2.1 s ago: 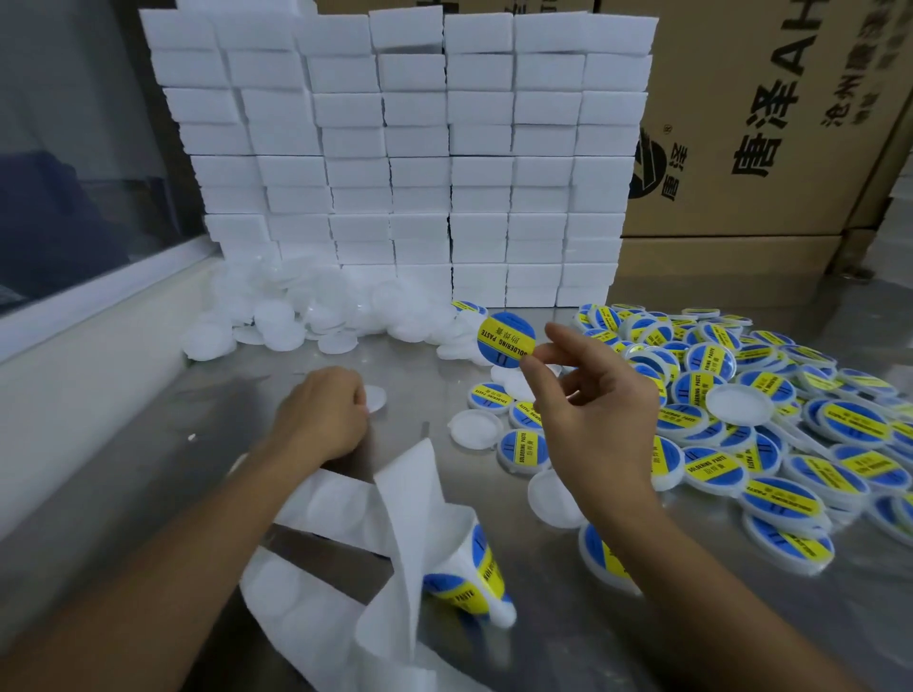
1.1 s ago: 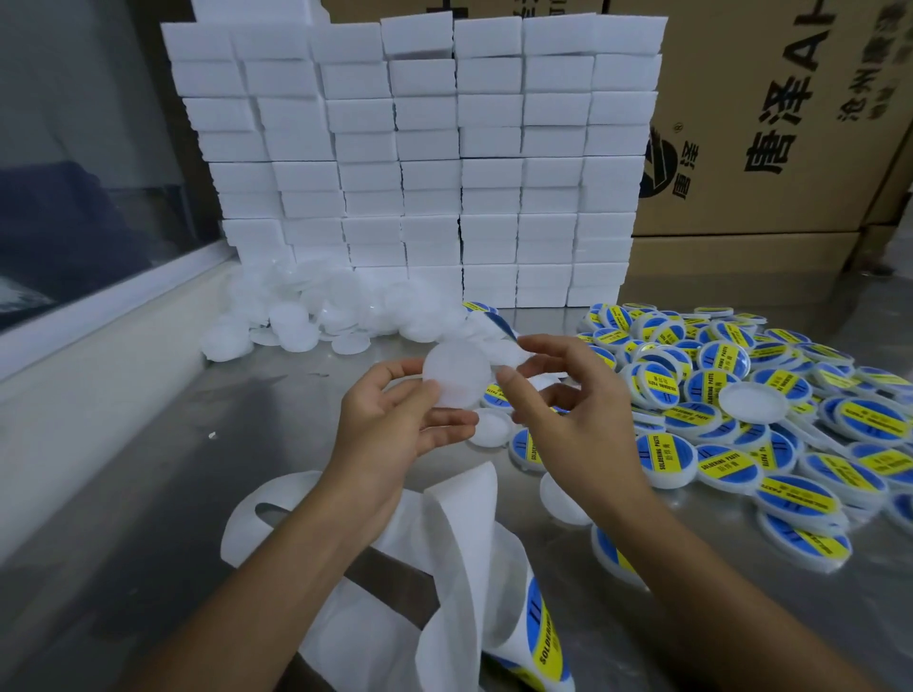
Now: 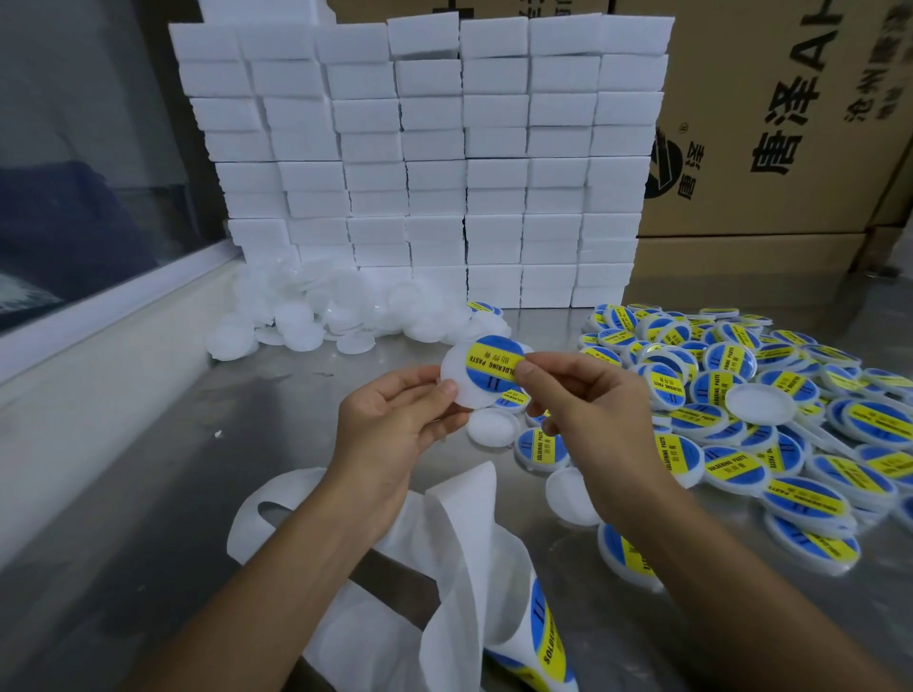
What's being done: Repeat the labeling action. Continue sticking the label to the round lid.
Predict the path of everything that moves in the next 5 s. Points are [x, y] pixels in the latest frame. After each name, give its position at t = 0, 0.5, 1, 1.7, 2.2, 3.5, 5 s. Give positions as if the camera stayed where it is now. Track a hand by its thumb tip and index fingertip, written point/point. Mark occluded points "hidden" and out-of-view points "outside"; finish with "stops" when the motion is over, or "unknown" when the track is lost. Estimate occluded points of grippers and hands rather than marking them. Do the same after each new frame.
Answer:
white backing strip with round labels: [452, 549] [452, 549] [452, 549] [452, 549] [452, 549] [452, 549] [477, 453]
round translucent plastic lid: [472, 375] [479, 375] [480, 375] [491, 372] [504, 378] [494, 390] [712, 386]
round blue and yellow label: [495, 364] [484, 373] [483, 376] [491, 372] [505, 378] [495, 390] hidden
left hand: [451, 385]/[447, 373] [459, 385]/[453, 372] [462, 388]/[453, 376] [475, 397]/[465, 356] [486, 397]/[498, 352] [459, 383]/[480, 364] [462, 379]/[440, 360]
right hand: [521, 366]/[522, 361] [512, 376]/[512, 370] [511, 381]/[511, 371] [489, 385]/[517, 333] [524, 360]/[514, 341] [520, 372]/[508, 357] [518, 406]/[512, 408]

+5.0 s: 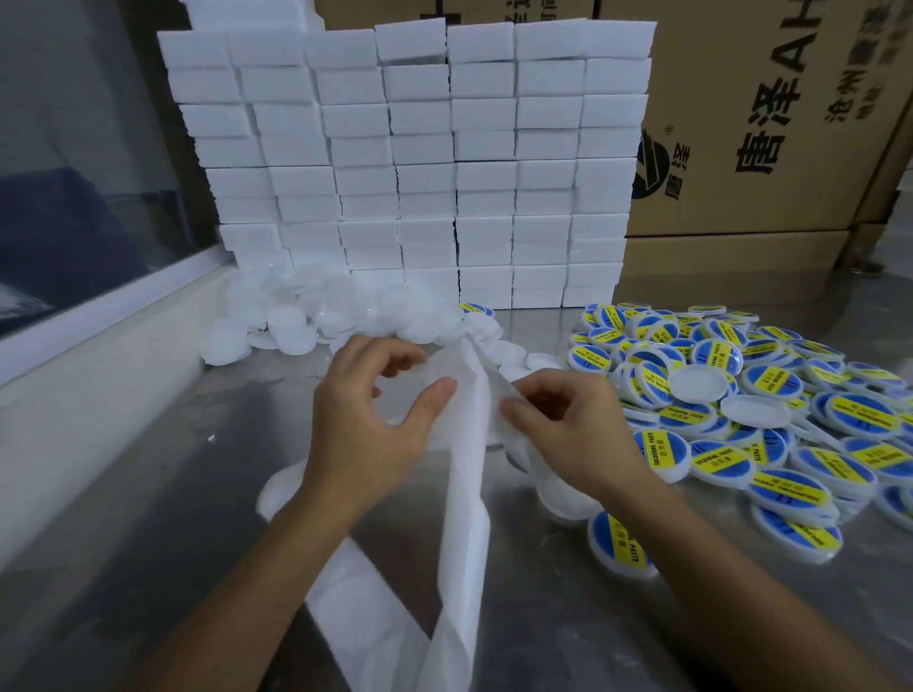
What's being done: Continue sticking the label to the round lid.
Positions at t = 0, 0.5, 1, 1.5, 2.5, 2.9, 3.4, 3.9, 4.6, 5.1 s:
white backing strip with round labels: [465, 449] [525, 466] [454, 460] [473, 483] [442, 416] [446, 492] stops
round translucent plastic lid: hidden hidden hidden hidden hidden hidden hidden hidden [453, 354] [467, 386]
round blue and yellow label: hidden [515, 407] [466, 377] [472, 384] [539, 341] [545, 347] [541, 350] [541, 351] [513, 340] [483, 369]
left hand: [451, 378]/[430, 360] [504, 425]/[490, 397] [463, 401]/[472, 395] [470, 413]/[480, 431] [432, 351]/[419, 351] [400, 359]/[410, 307] [410, 346]/[417, 335] [428, 330]/[426, 330] [436, 369]/[427, 356] [446, 400]/[440, 385]
right hand: [508, 404]/[502, 406] [499, 407]/[510, 375] [503, 380]/[497, 370] [489, 404]/[486, 405] [566, 342]/[569, 327] [565, 347]/[577, 329] [561, 349]/[569, 333] [558, 349]/[563, 341] [537, 351]/[534, 346] [511, 370]/[508, 363]

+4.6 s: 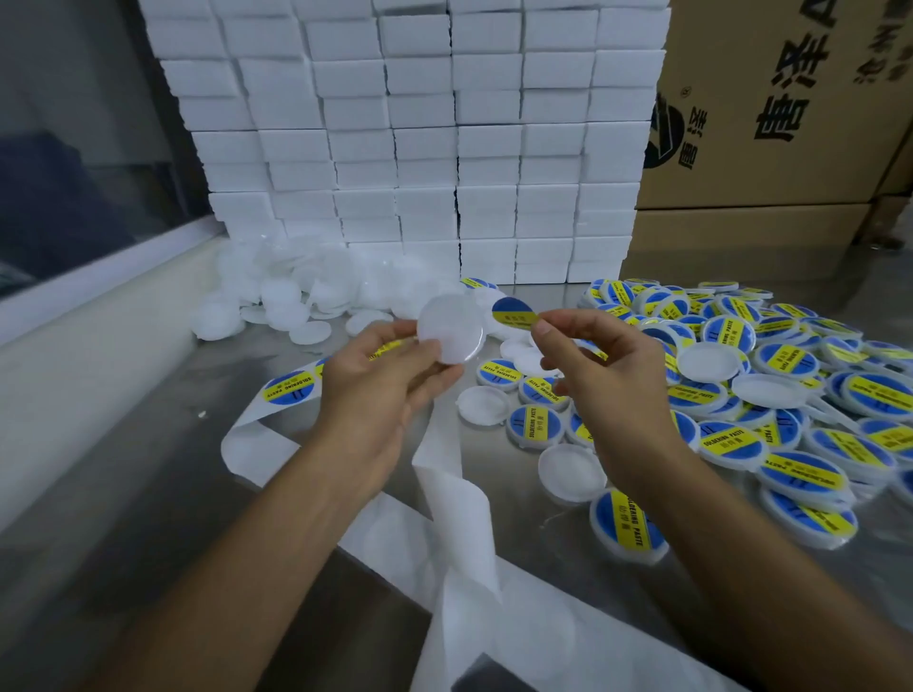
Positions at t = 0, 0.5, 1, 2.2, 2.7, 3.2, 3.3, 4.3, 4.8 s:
round translucent plastic lid: [451, 328] [465, 363] [464, 360] [477, 348] [486, 359] [510, 395] [505, 400] [487, 384] [480, 373]
round blue and yellow label: [515, 314] [482, 345] [466, 360] [479, 346] [488, 358] [510, 395] [505, 400] [487, 384] [480, 373]
left hand: [433, 344]/[423, 330] [442, 377]/[438, 361] [442, 374]/[437, 362] [470, 379]/[464, 371] [469, 381]/[466, 382] [477, 401]/[488, 397] [475, 399]/[481, 403] [467, 383]/[470, 358] [451, 370]/[456, 355]
right hand: [541, 325]/[538, 321] [513, 346]/[510, 338] [499, 362]/[496, 355] [479, 366]/[494, 336] [474, 365]/[491, 337] [475, 366]/[524, 379] [488, 353]/[534, 384] [497, 356]/[505, 359] [506, 352]/[495, 341]

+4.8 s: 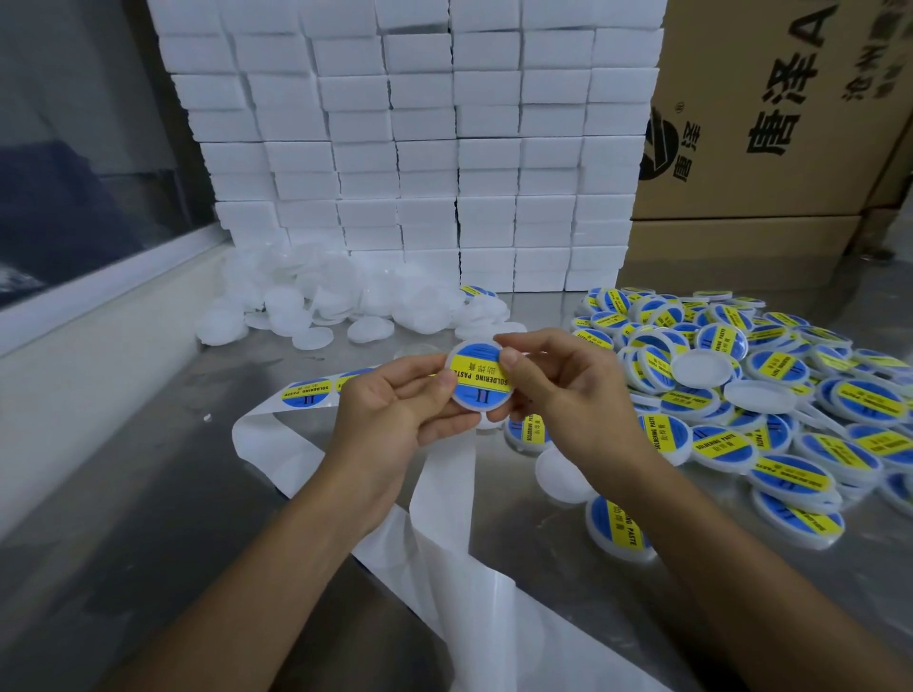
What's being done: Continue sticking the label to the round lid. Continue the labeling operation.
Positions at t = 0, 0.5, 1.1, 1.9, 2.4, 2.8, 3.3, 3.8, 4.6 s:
white backing strip with round labels: [445, 488] [445, 488] [445, 488] [443, 485] [449, 463] [466, 462] [474, 461] [465, 462] [465, 480]
round translucent plastic lid: [479, 375] [475, 375] [620, 342] [659, 373] stops
round blue and yellow label: [479, 375] [475, 375] [620, 341] [659, 373] stops
round blue and yellow label: hidden hidden hidden hidden [424, 346] [465, 350] [467, 360] [458, 362] [461, 374]
left hand: [451, 373]/[457, 359] [451, 375]/[451, 363] [493, 407]/[444, 401] [432, 413]/[410, 402] [442, 412]/[444, 382] [460, 432]/[471, 367] [445, 390]/[447, 360] [448, 388]/[450, 382] [451, 397]/[458, 413]
right hand: [504, 357]/[494, 346] [484, 376]/[490, 341] [598, 344]/[618, 332] [453, 403]/[475, 365] [455, 402]/[453, 375] [490, 385]/[483, 363] [501, 401]/[474, 340] [482, 390]/[481, 355] [474, 395]/[474, 398]

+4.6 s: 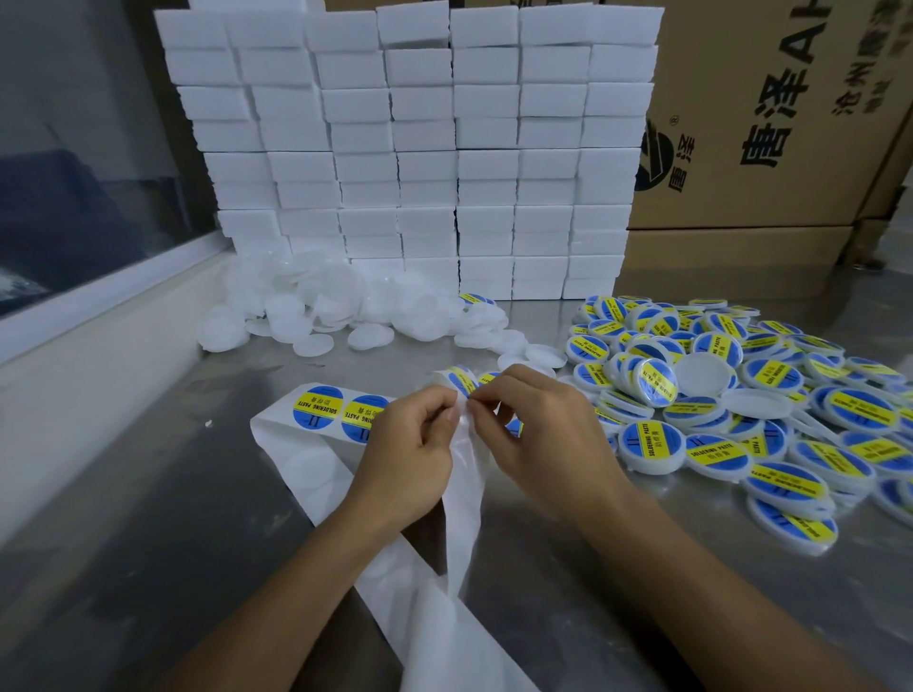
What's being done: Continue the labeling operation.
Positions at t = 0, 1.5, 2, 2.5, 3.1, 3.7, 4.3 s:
white backing strip with round labels: [465, 485] [506, 510] stops
round translucent plastic lid: [371, 337] [378, 332] [386, 336] [447, 343] [467, 370] [448, 369] [458, 374]
round blue and yellow label: [461, 381] [521, 332] [530, 321] [543, 299] [512, 307] [529, 322] [477, 369]
left hand: [451, 403]/[457, 420] [385, 334]/[367, 312] [396, 343]/[375, 323] [466, 365]/[440, 316] [451, 380]/[425, 341] [429, 386]/[428, 370] [438, 385]/[437, 372]
right hand: [474, 402]/[474, 405] [535, 346]/[547, 318] [547, 334]/[550, 332] [522, 343]/[556, 309] [492, 374]/[521, 325] [550, 337]/[545, 338] [502, 369]/[500, 369]

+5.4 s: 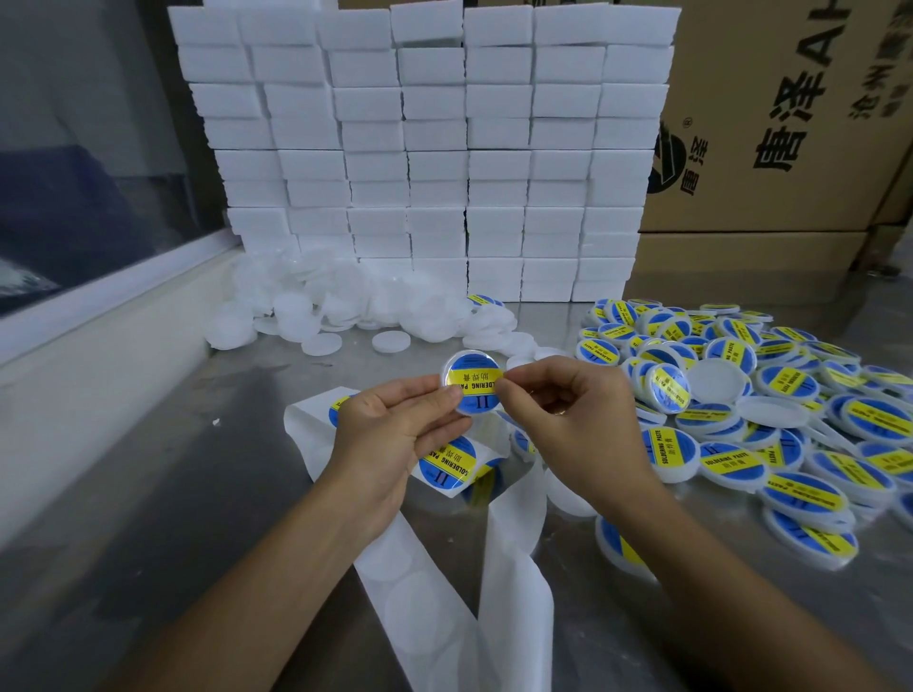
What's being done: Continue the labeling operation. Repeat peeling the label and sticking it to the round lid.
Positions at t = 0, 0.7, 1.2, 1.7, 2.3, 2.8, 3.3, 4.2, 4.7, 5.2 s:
round translucent plastic lid: [474, 382] [482, 374] [490, 367] [502, 384] [515, 396] [484, 386] [488, 401] [514, 367] [678, 376] hidden
round blue and yellow label: [475, 382] [482, 374] [491, 367] [502, 384] [517, 396] [484, 386] [488, 401] [514, 365] hidden hidden
left hand: [458, 390]/[450, 380] [473, 392]/[462, 377] [473, 392]/[491, 356] [483, 403]/[500, 368] [483, 415]/[505, 379] [453, 391]/[472, 371] [455, 394]/[479, 375] [448, 387]/[460, 405] [531, 459]/[483, 473] [542, 493]/[513, 444]
right hand: [500, 383]/[498, 382] [510, 370]/[511, 365] [479, 393]/[501, 343] [506, 365]/[508, 361] [485, 380]/[531, 387] [481, 402]/[497, 354] [504, 371]/[505, 382] [503, 395]/[514, 366] [665, 374]/[680, 374] [597, 359]/[602, 346]

